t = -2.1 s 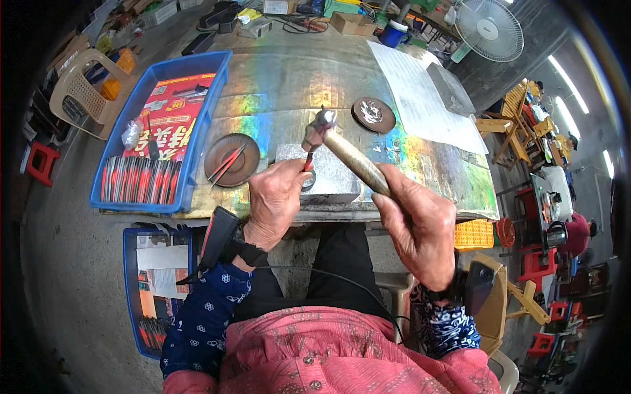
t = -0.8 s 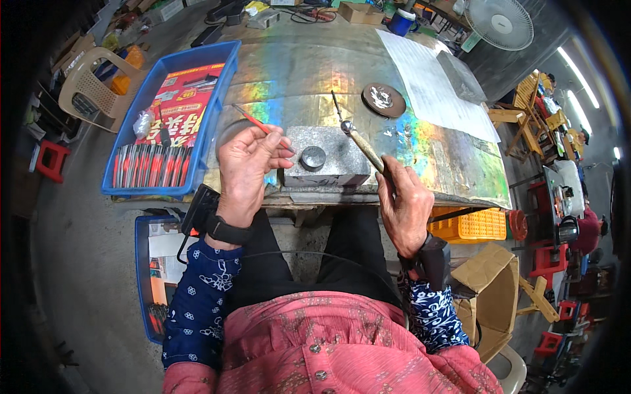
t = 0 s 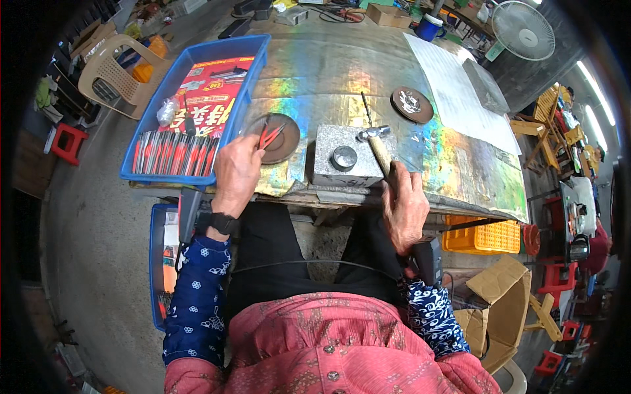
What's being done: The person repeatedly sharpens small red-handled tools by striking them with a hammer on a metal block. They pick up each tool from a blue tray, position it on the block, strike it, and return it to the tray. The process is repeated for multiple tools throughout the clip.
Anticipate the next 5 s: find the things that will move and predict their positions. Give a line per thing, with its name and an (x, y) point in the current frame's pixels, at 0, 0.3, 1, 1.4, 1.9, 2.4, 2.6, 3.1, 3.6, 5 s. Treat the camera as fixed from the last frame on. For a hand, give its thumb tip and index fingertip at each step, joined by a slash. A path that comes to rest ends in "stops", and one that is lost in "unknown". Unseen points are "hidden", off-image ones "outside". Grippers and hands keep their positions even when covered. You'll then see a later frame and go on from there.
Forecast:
red-handled tweezers: hidden hidden hidden hidden hidden hidden hidden (243, 136) (302, 137) (316, 161)
left hand: (260, 151)/(258, 138) (262, 150)/(261, 150) (197, 139)/(197, 133) (172, 151)/(168, 145) (170, 156)/(165, 152) (168, 149)/(164, 147) (176, 136)/(174, 132) (245, 138)/(251, 135) (307, 140)/(314, 135) (322, 168)/(327, 161)
right hand: (388, 185)/(396, 162) (389, 182)/(400, 161) (391, 180)/(399, 160) (394, 176)/(402, 157) (395, 173)/(402, 159) (419, 158)/(422, 153) (418, 151)/(419, 142) (412, 142)/(415, 141) (409, 145)/(415, 143) (356, 198)/(354, 187)

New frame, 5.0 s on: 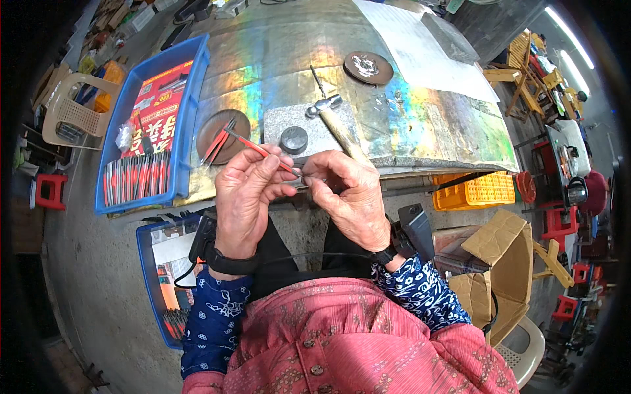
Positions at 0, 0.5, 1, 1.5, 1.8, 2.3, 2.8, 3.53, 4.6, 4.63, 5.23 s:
ball-peen hammer with wooden handle: (337, 129) (337, 129) (337, 129) (337, 129) (337, 129) (337, 130) (338, 129) (361, 96) (340, 102) (340, 100) (356, 125)
red-handled tweezers: (262, 152) (260, 156) (261, 157) (259, 159) (256, 145) (260, 112) (275, 118) (296, 121) (297, 124) (297, 123) (229, 120)
left hand: (269, 157)/(275, 148) (265, 159)/(272, 151) (272, 162)/(274, 154) (270, 164)/(274, 155) (272, 151)/(275, 142) (278, 123)/(278, 118) (288, 130)/(288, 126) (297, 133)/(294, 124) (297, 134)/(294, 124) (297, 134)/(293, 124) (245, 127)/(249, 120)
right hand: (313, 181)/(308, 170) (311, 184)/(308, 173) (313, 182)/(309, 175) (307, 183)/(311, 179) (304, 168)/(310, 164) (354, 158)/(357, 133) (352, 163)/(356, 134) (389, 152)/(393, 117) (385, 145)/(382, 122) (387, 145)/(383, 121) (377, 150)/(379, 127)

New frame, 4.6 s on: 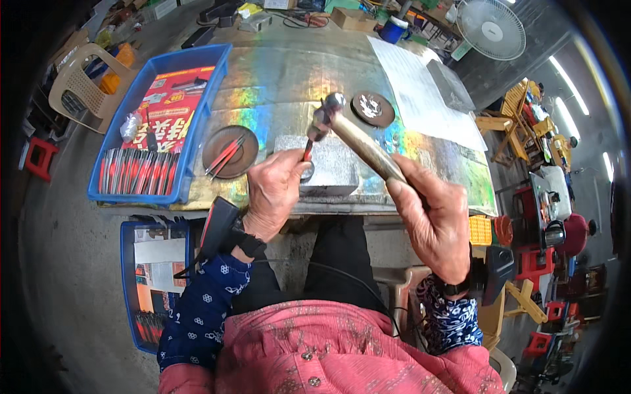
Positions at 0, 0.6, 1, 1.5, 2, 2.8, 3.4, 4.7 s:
ball-peen hammer with wooden handle: (361, 145) (362, 165) (343, 166) stops
red-handled tweezers: (308, 153) (246, 137) (220, 153) (230, 149) (227, 157) hidden hidden hidden
red-handled tweezers: hidden hidden hidden hidden hidden hidden (158, 146) (275, 150)
left hand: (305, 163)/(304, 153) (260, 148)/(263, 142) (222, 167)/(220, 156) (224, 165)/(224, 165) (168, 160)/(169, 152) (175, 174)/(165, 166) (162, 156)/(159, 157) (280, 160)/(279, 152)
right hand: (392, 188)/(391, 166) (375, 188)/(380, 169) (355, 196)/(362, 171) (347, 197)/(358, 169) (349, 197)/(360, 168) (350, 198)/(360, 169) (363, 187)/(371, 172) (371, 152)/(377, 148)

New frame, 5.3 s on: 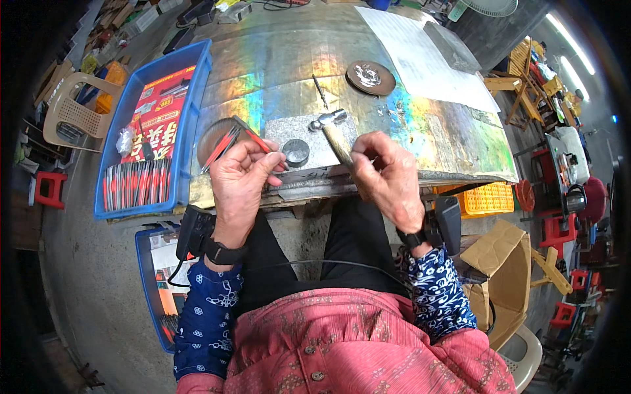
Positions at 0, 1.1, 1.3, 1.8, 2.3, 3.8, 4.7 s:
ball-peen hammer with wooden handle: (339, 145) (339, 145) (339, 145) (339, 145) (339, 145) (370, 112) (341, 116)
red-handled tweezers: (259, 142) (262, 162) (260, 164) (261, 166) (252, 137) (301, 136) (307, 132)
left hand: (277, 155)/(275, 146) (274, 172)/(278, 164) (276, 176)/(278, 165) (275, 175)/(280, 167) (270, 145)/(271, 139) (298, 145)/(295, 139) (302, 148)/(295, 136)
right hand: (359, 160)/(358, 152) (317, 197)/(317, 186) (312, 195)/(316, 185) (311, 196)/(317, 189) (335, 172)/(342, 167) (386, 150)/(394, 125) (385, 161)/(381, 127)

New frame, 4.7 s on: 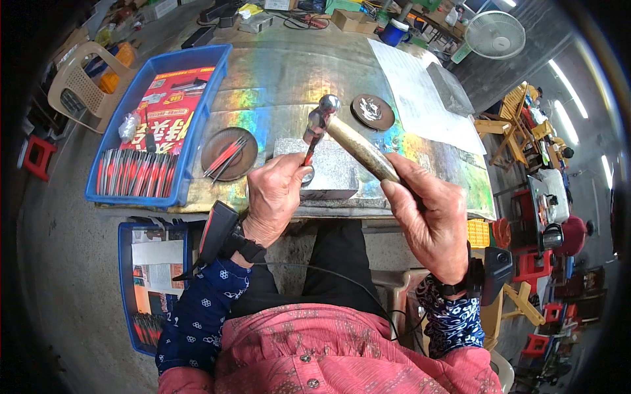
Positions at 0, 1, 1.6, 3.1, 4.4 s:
ball-peen hammer with wooden handle: (359, 148) (360, 160) (339, 167) (343, 172) (343, 172)
red-handled tweezers: (310, 155) (229, 148) (230, 150) (231, 158) hidden
left hand: (308, 169)/(304, 157) (234, 172)/(232, 157) (222, 170)/(223, 169) (168, 177)/(159, 164) (157, 162)/(155, 164)
right hand: (389, 192)/(390, 162) (374, 189)/(379, 166) (347, 199)/(355, 172) (349, 198)/(358, 170) (383, 160)/(382, 152)

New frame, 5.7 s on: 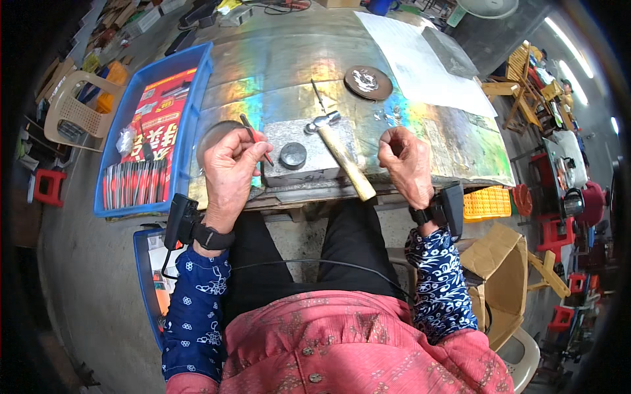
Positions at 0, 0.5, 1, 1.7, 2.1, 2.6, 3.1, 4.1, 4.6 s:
ball-peen hammer with wooden handle: (339, 153) (339, 153) (339, 153) (339, 153) (339, 153) (339, 153) (336, 147) (337, 145) (356, 130)
red-handled tweezers: (256, 138) (269, 148) (261, 152) (267, 169) (268, 171) (263, 169) (255, 130) (282, 133) (295, 138)
left hand: (264, 143)/(265, 138) (276, 158)/(272, 150) (280, 162)/(279, 150) (275, 177)/(283, 165) (275, 177)/(284, 166) (280, 174)/(284, 166) (270, 140)/(274, 134) (291, 148)/(291, 141) (296, 150)/(293, 141)
right hand: (381, 146)/(382, 144) (383, 147)/(379, 138) (344, 178)/(341, 176) (315, 195)/(316, 195) (312, 196)/(314, 194) (308, 190)/(314, 188) (350, 174)/(357, 154) (349, 178)/(356, 152) (383, 170)/(388, 144)

